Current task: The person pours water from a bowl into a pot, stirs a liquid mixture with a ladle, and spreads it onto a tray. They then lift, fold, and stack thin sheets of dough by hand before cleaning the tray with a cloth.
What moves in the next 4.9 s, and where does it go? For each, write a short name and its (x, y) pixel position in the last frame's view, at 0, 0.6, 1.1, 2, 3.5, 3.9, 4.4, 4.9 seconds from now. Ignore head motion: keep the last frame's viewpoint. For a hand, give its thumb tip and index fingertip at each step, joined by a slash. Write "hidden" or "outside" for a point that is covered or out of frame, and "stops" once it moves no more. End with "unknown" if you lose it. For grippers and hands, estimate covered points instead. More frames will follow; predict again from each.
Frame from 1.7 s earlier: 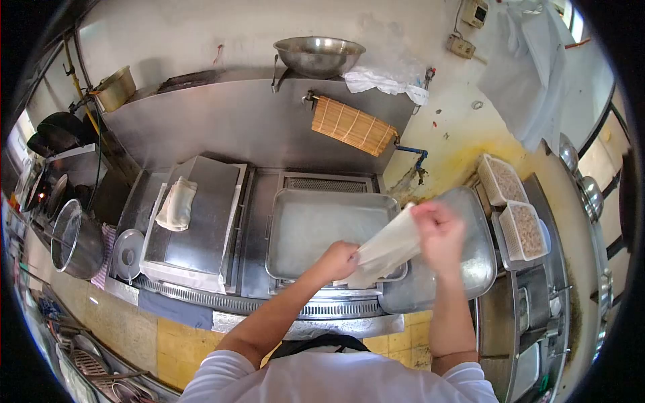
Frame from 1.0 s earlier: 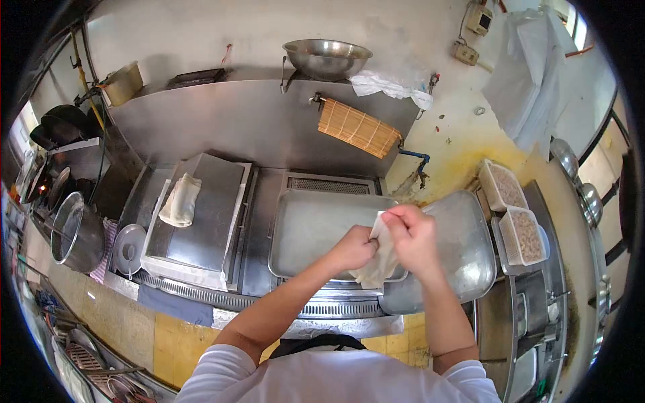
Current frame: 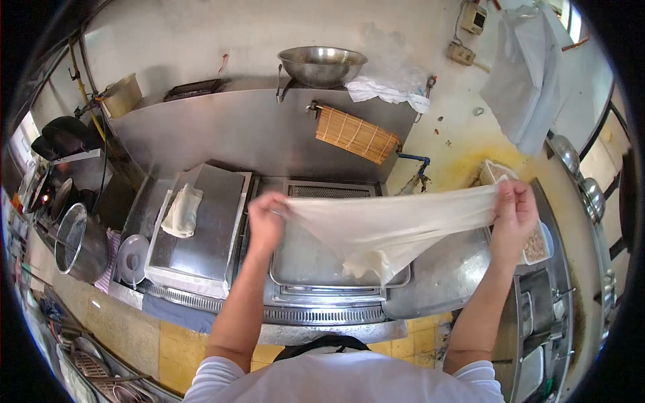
thin white steaming cloth: (388, 228) (357, 243) (339, 238) (341, 238) (323, 246) (323, 246) hidden hidden
left hand: (279, 207)/(288, 203) (273, 210)/(276, 217) (298, 222)/(295, 226) (291, 243)/(283, 239) (267, 354)/(254, 346) outside outside outside
right hand: (506, 184)/(501, 188) (446, 228)/(443, 234) (385, 235)/(386, 236) (393, 266)/(395, 266) (276, 349)/(274, 344) (196, 400)/(191, 395) outside outside

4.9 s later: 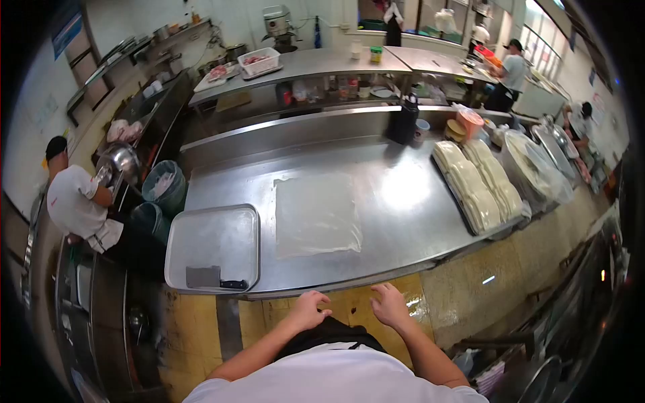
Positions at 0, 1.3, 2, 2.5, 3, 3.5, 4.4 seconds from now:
left hand: (331, 311)/(327, 305) (282, 180)/(274, 177) (284, 182)/(278, 180) (284, 178)/(280, 177) (286, 176)/(282, 178) (280, 172)/(277, 174) (276, 180)/(274, 181)
right hand: (371, 299)/(373, 289) (335, 178)/(340, 177) (342, 178)/(345, 177) (340, 183)/(344, 183) (310, 160)/(310, 157) (332, 171)/(331, 174) (346, 167)/(346, 170)

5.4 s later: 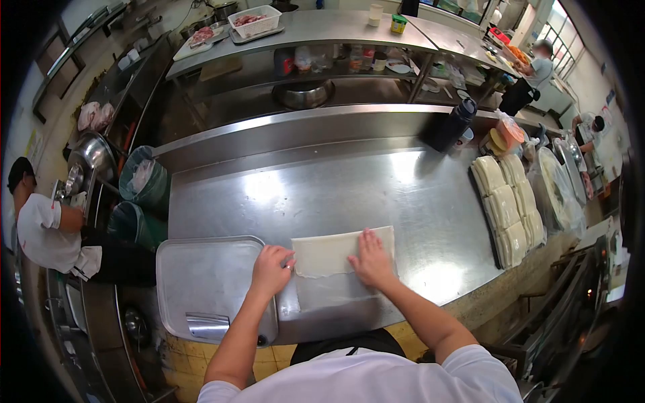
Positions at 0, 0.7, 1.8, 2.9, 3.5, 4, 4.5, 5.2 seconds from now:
thin translucent dough sheet: (341, 264) (344, 264) (345, 265) (353, 306) (344, 303) (351, 301) (371, 305) (370, 311)
left hand: (292, 261)/(291, 254) (310, 245)/(302, 241) (306, 248)/(301, 245) (300, 323)/(298, 316) (299, 302)/(291, 289) (309, 303)/(302, 304) (326, 302)/(320, 303) (371, 318)/(363, 321)
right hand: (349, 257)/(363, 234) (373, 272)/(390, 254) (388, 236)/(386, 235) (392, 302)/(391, 295) (305, 293)/(307, 286) (331, 298)/(330, 289) (396, 312)/(392, 305) (383, 307)/(380, 299)

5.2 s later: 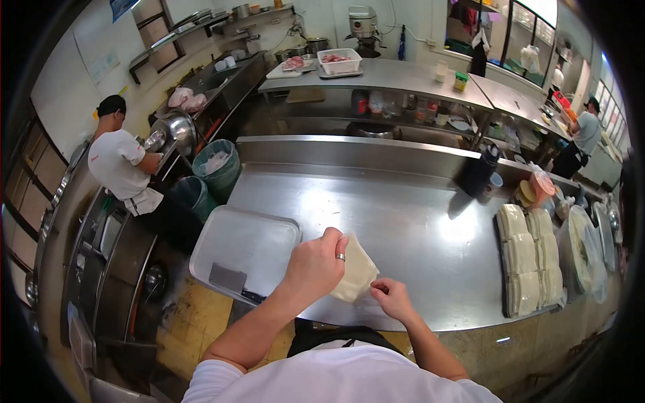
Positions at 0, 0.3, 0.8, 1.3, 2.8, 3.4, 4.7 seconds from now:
thin translucent dough sheet: (354, 270) (250, 240) (212, 234) (255, 252) (261, 255) (245, 248) (255, 250)
left hand: (342, 242)/(337, 245) (238, 211)/(232, 214) (229, 229)/(227, 225) (245, 234)/(246, 231) (230, 234)/(228, 235) (213, 224)/(213, 223) (305, 302)/(307, 292)
right hand: (372, 290)/(373, 285) (298, 268)/(300, 264) (252, 236)/(253, 238) (280, 245)/(277, 248) (281, 259)/(280, 256) (272, 252)/(270, 248) (316, 308)/(321, 302)

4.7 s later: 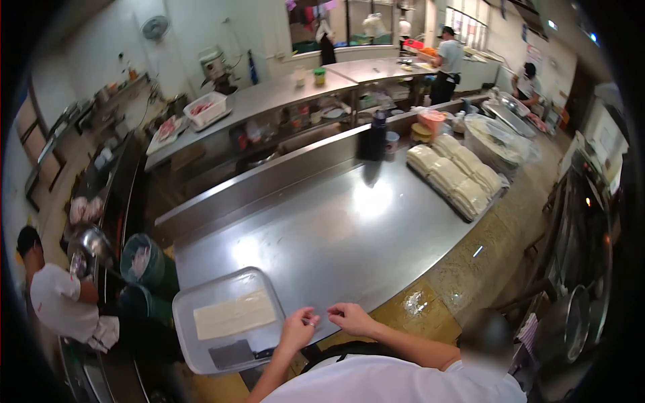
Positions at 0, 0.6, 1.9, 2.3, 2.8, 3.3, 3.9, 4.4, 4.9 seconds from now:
long metal ladle with dark handle: hidden hidden (600, 268) (599, 276) (593, 284) (582, 312) (578, 324) (578, 332) (578, 326)
left hand: (318, 318)/(311, 311) (460, 313)/(458, 303) (578, 268)/(582, 263) (594, 255)/(597, 249) (585, 251)/(588, 245) (578, 277)/(581, 275) (573, 297)/(577, 294) (571, 323)/(571, 320) (571, 321)/(572, 319)
right hand: (330, 317)/(329, 310) (463, 312)/(460, 307) (580, 278)/(582, 276) (607, 265)/(613, 261) (606, 270)/(610, 262) (587, 326)/(586, 328) (574, 341)/(572, 343) (574, 352)/(573, 353) (576, 347)/(575, 348)

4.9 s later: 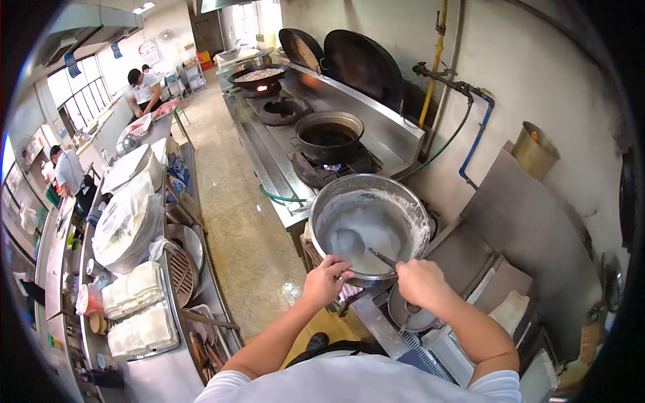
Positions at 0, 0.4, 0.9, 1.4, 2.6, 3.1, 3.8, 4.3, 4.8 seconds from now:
long metal ladle with dark handle: (373, 253) (375, 262) (367, 261) (366, 259) (386, 246) (382, 246) (384, 259) (386, 251) (388, 250)

